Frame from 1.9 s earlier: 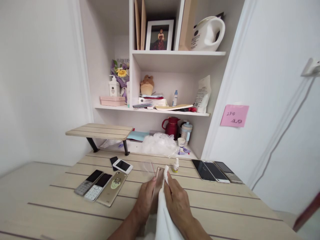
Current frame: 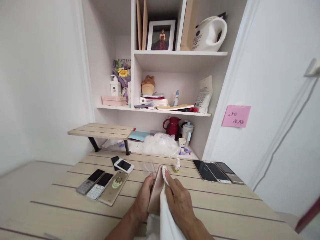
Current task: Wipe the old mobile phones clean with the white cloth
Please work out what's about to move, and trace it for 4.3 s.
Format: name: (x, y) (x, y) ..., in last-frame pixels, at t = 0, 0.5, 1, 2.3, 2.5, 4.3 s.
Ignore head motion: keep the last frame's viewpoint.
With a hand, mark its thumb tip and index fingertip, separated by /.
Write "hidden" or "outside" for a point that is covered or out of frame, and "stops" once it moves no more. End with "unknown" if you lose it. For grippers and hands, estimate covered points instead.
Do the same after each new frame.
rose-gold smartphone: (156, 190) (155, 190) (147, 179) (146, 181) hidden hidden
white cloth: (167, 216) (167, 216) (156, 219) (152, 217) (155, 215) (168, 191)
left hand: (157, 175)/(168, 180) (157, 175)/(161, 181) (144, 170)/(153, 170) (147, 170)/(146, 168) unknown
right hand: (170, 188)/(165, 173) (170, 186)/(164, 172) (159, 200)/(153, 184) (156, 202)/(152, 185) (158, 198)/(156, 182) (169, 176)/(163, 174)

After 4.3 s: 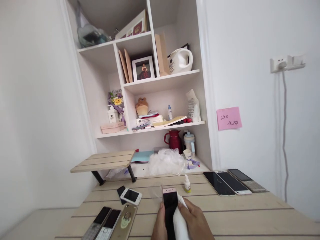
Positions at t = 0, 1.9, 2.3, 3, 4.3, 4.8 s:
rose-gold smartphone: hidden (169, 212) (167, 217) (168, 212) (179, 211) (176, 208)
white cloth: (181, 222) outside outside outside (168, 235) (176, 226)
right hand: (178, 202)/(172, 200) (176, 231)/(164, 212) (179, 222)/(169, 202) (176, 231)/(165, 211) (176, 232)/(164, 216) (180, 219)/(171, 205)

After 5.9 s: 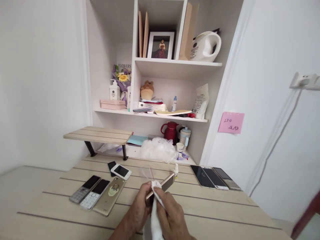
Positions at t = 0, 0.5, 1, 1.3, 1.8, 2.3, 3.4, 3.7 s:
white cloth: (155, 217) (150, 224) (158, 220) (159, 219) (164, 217) (160, 218) (174, 212) (171, 211)
left hand: (151, 183)/(159, 190) (159, 186)/(159, 198) (156, 185)/(158, 196) (153, 183)/(156, 197) (150, 181)/(159, 194) (148, 180)/(157, 194) (163, 200)/(170, 192) (164, 197)/(168, 190)
right hand: (161, 207)/(155, 191) (157, 215)/(149, 199) (164, 204)/(157, 190) (164, 203)/(156, 189) (168, 197)/(162, 183) (166, 200)/(158, 186) (178, 184)/(176, 174) (175, 185)/(173, 175)

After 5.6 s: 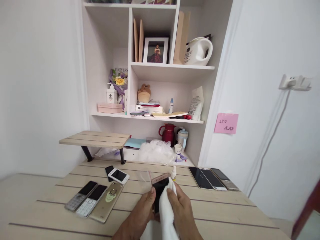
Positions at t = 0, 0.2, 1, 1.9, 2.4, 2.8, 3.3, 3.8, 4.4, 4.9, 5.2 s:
rose-gold smartphone: hidden (156, 193) (152, 192) (134, 181) (137, 181) (138, 182) (136, 180) (138, 182) (138, 183) (142, 182) (135, 189)
white cloth: (166, 212) (162, 212) (157, 216) (146, 202) (148, 197) (148, 203) (149, 210) (147, 212) (155, 210) (162, 211) (152, 221)
right hand: (168, 188)/(164, 179) (164, 195)/(164, 181) (163, 200)/(161, 182) (150, 184)/(144, 174) (153, 184)/(145, 176) (154, 186)/(147, 176) (153, 186)/(148, 173) (151, 186)/(146, 171) (154, 183)/(154, 187) (158, 181)/(159, 186) (150, 188)/(149, 192)

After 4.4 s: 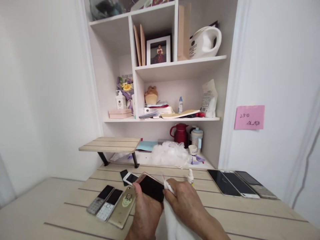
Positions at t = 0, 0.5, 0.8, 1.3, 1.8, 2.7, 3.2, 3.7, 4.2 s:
rose-gold smartphone: (151, 188) (156, 187) (149, 194) (152, 170) (149, 189) (153, 192) (154, 190) (155, 188) (157, 188)
white cloth: (173, 219) (180, 220) (170, 231) (171, 207) (162, 214) (167, 228) (167, 226) (165, 226) (164, 227)
left hand: (136, 186)/(146, 172) (140, 182)/(149, 173) (150, 184)/(149, 182) (146, 162)/(149, 163) (147, 181)/(149, 181) (148, 186)/(154, 186) (148, 184)/(154, 184) (148, 183)/(154, 183) (148, 184)/(154, 186)
right hand: (169, 189)/(169, 193) (173, 187)/(174, 192) (165, 194)/(164, 198) (171, 176)/(166, 169) (164, 187)/(161, 183) (169, 197)/(162, 186) (170, 196)/(164, 182) (168, 196)/(164, 182) (169, 199)/(166, 182)

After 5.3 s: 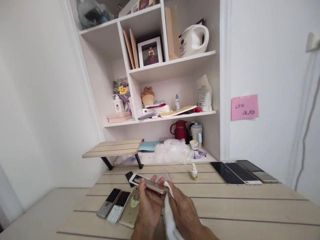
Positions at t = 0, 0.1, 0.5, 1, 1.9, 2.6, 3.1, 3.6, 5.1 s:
rose-gold smartphone: (154, 186) (152, 185) (153, 191) (152, 191) (154, 196) (162, 211) (162, 204) stops
white cloth: (170, 217) (168, 218) (168, 219) (165, 222) (165, 229) (184, 226) (182, 227) (185, 226) (186, 214)
left hand: (147, 179)/(154, 178) (147, 179)/(154, 178) (148, 182)/(155, 180) (152, 183)/(153, 179) (157, 188)/(164, 181) (161, 186)/(167, 186) (163, 194)/(161, 175) (175, 202)/(169, 176) (169, 189)/(171, 181)
right hand: (172, 197)/(165, 181) (171, 198)/(164, 182) (171, 200)/(162, 184) (169, 206)/(159, 189) (169, 208)/(159, 191) (179, 190)/(171, 175) (176, 188)/(170, 184) (176, 187)/(168, 186) (176, 176)/(173, 181)

